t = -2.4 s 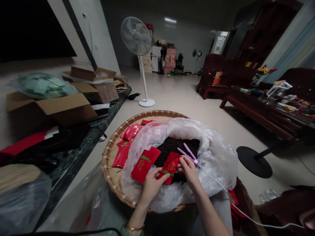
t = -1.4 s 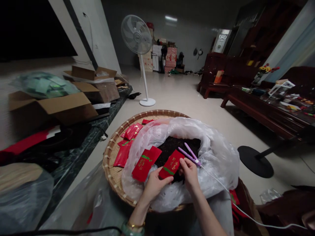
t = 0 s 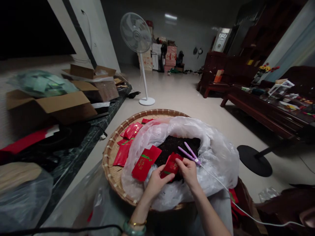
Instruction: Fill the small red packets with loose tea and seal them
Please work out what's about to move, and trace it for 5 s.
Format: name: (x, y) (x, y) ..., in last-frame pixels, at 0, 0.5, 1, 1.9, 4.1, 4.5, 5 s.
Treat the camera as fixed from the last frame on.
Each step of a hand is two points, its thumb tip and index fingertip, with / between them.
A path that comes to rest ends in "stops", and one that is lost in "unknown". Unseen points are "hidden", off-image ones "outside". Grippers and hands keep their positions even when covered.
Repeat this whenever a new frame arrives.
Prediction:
purple heat sealer: (190, 154) (190, 154) (187, 148) (176, 157) (189, 158) stops
red tea packet: (171, 167) (166, 168) (164, 167) (168, 171) hidden hidden hidden
red tea packet: hidden (174, 167) (174, 167) (174, 167) (174, 167) (166, 168) (169, 168)
left hand: (174, 174)/(173, 168) (171, 170)/(170, 170) (168, 166)/(168, 166) (164, 165)/(168, 172) unknown
right hand: (176, 159)/(180, 171) (180, 155)/(179, 155) (187, 155)/(186, 145) (178, 163)/(175, 155) (160, 161)/(157, 155) (168, 172)/(169, 155) (175, 161)/(170, 159)

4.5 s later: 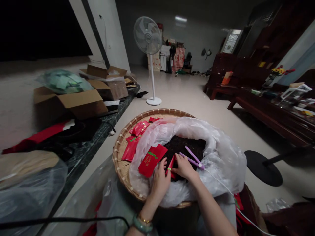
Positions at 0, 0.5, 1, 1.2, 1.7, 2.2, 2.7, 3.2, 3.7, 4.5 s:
red tea packet: (171, 167) (173, 167) (171, 163) (171, 164) (174, 161) (172, 163) (173, 165) (171, 165) stops
left hand: (167, 169)/(166, 159) (169, 170)/(168, 158) (166, 165)/(166, 162) (166, 165)/(166, 162) (167, 164)/(166, 161) (165, 164)/(167, 166) (169, 169)/(167, 156) (169, 169)/(169, 158) (170, 169)/(167, 157) (171, 168)/(169, 155)
right hand: (172, 171)/(174, 155) (179, 160)/(175, 158) (179, 159)/(177, 148) (178, 159)/(176, 155) (182, 158)/(179, 161) (178, 162)/(175, 162) (180, 160)/(172, 167) (190, 154)/(178, 160) unknown

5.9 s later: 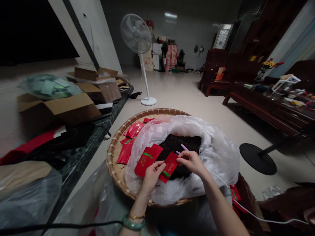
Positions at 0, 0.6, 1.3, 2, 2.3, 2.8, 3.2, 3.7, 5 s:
purple heat sealer: (186, 150) (186, 150) (186, 150) (186, 150) (174, 158) (174, 156) (175, 155) (176, 155) (190, 154)
red tea packet: (168, 167) (167, 168) (166, 171) (162, 165) (163, 167) (165, 167) (167, 168) (167, 168) (169, 170)
left hand: (166, 164)/(166, 162) (172, 173)/(169, 167) (171, 169)/(170, 169) (168, 166)/(164, 164) (169, 167)/(166, 164) (165, 163)/(166, 166) (167, 164)/(168, 168) (167, 165)/(168, 168) (169, 167)/(171, 167)
right hand: (175, 159)/(177, 162) (169, 162)/(169, 163) (170, 154)/(168, 158) (187, 153)/(186, 145) (178, 161)/(176, 152) (178, 159)/(176, 152) (177, 157)/(175, 152) (178, 158)/(179, 152) (170, 154)/(172, 160)

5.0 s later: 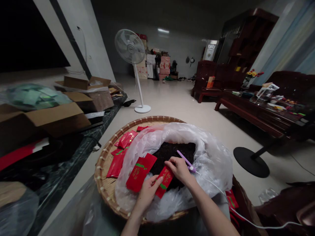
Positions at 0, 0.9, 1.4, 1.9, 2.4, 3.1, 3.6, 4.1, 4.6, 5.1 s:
red tea packet: (164, 181) outside hidden hidden hidden hidden hidden hidden hidden hidden
red tea packet: (138, 174) (138, 174) (142, 168) (161, 180) (162, 181) (160, 176) stops
left hand: (163, 177)/(167, 177) (158, 172)/(158, 170) (140, 171)/(140, 166) (153, 182)/(160, 181) (161, 181)/(162, 173) (153, 176)/(151, 170) (149, 176)/(151, 168) (158, 180)/(160, 167) (159, 177)/(157, 169) (160, 177)/(158, 168)
right hand: (165, 162)/(167, 169) (144, 168)/(145, 161) (172, 165)/(171, 165) (168, 169)/(167, 159) (168, 172)/(166, 162) (167, 172)/(167, 176) (166, 170)/(160, 173) (168, 167)/(162, 172) (171, 190)/(163, 180) (176, 174)/(170, 172)

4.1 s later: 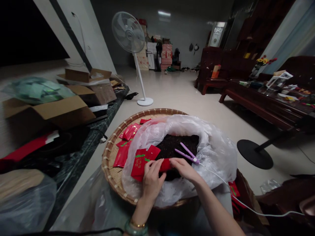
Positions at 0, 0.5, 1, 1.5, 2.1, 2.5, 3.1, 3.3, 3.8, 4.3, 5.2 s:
purple heat sealer: (188, 154) (188, 154) (188, 154) (188, 154) (188, 154) (188, 154) (188, 154) (188, 154) (188, 154) (188, 154) (169, 158)
red tea packet: (165, 165) (163, 165) (164, 165) (163, 166) (163, 166) (163, 165) (166, 164) (167, 166) (167, 171) (164, 173) (163, 173)
left hand: (162, 170)/(164, 159) (163, 168)/(160, 160) (164, 168)/(162, 160) (165, 168)/(162, 159) (164, 168)/(161, 159) (165, 167)/(162, 159) (166, 168)/(159, 157) (167, 169)/(165, 163) (167, 169)/(168, 168) stops
right hand: (171, 158)/(165, 163) (174, 179)/(167, 170) (179, 165)/(173, 163) (172, 161)/(164, 158) (174, 154)/(171, 154) (169, 154)/(164, 155) (171, 160)/(168, 161) (172, 159)/(171, 159) (166, 159)/(166, 162) (168, 153)/(167, 160) (172, 162)/(169, 158)

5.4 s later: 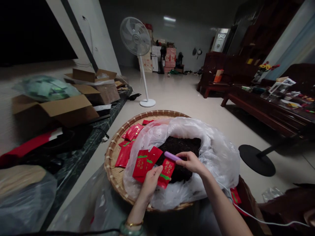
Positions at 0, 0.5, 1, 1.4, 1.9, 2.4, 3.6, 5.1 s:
purple heat sealer: (175, 159) (175, 158) (175, 159) (187, 154) (189, 156) stops
red tea packet: (166, 173) (166, 172) (166, 173) (167, 170) (167, 169) (91, 229) hidden hidden
red tea packet: (141, 165) (141, 165) (141, 165) (141, 165) (141, 165) (141, 165) (169, 176) (170, 170)
left hand: (164, 166)/(167, 171) (163, 166)/(166, 171) (164, 166)/(166, 172) (163, 166)/(166, 170) (164, 165)/(167, 167) (164, 168)/(166, 167) (165, 173)/(170, 167) (166, 175)/(170, 162)
right hand: (175, 162)/(173, 159) (176, 162)/(174, 158) (175, 163)/(173, 159) (185, 150)/(185, 147) (174, 158)/(177, 162) (155, 160)/(153, 157) (173, 167)/(170, 157) (173, 165)/(167, 172)

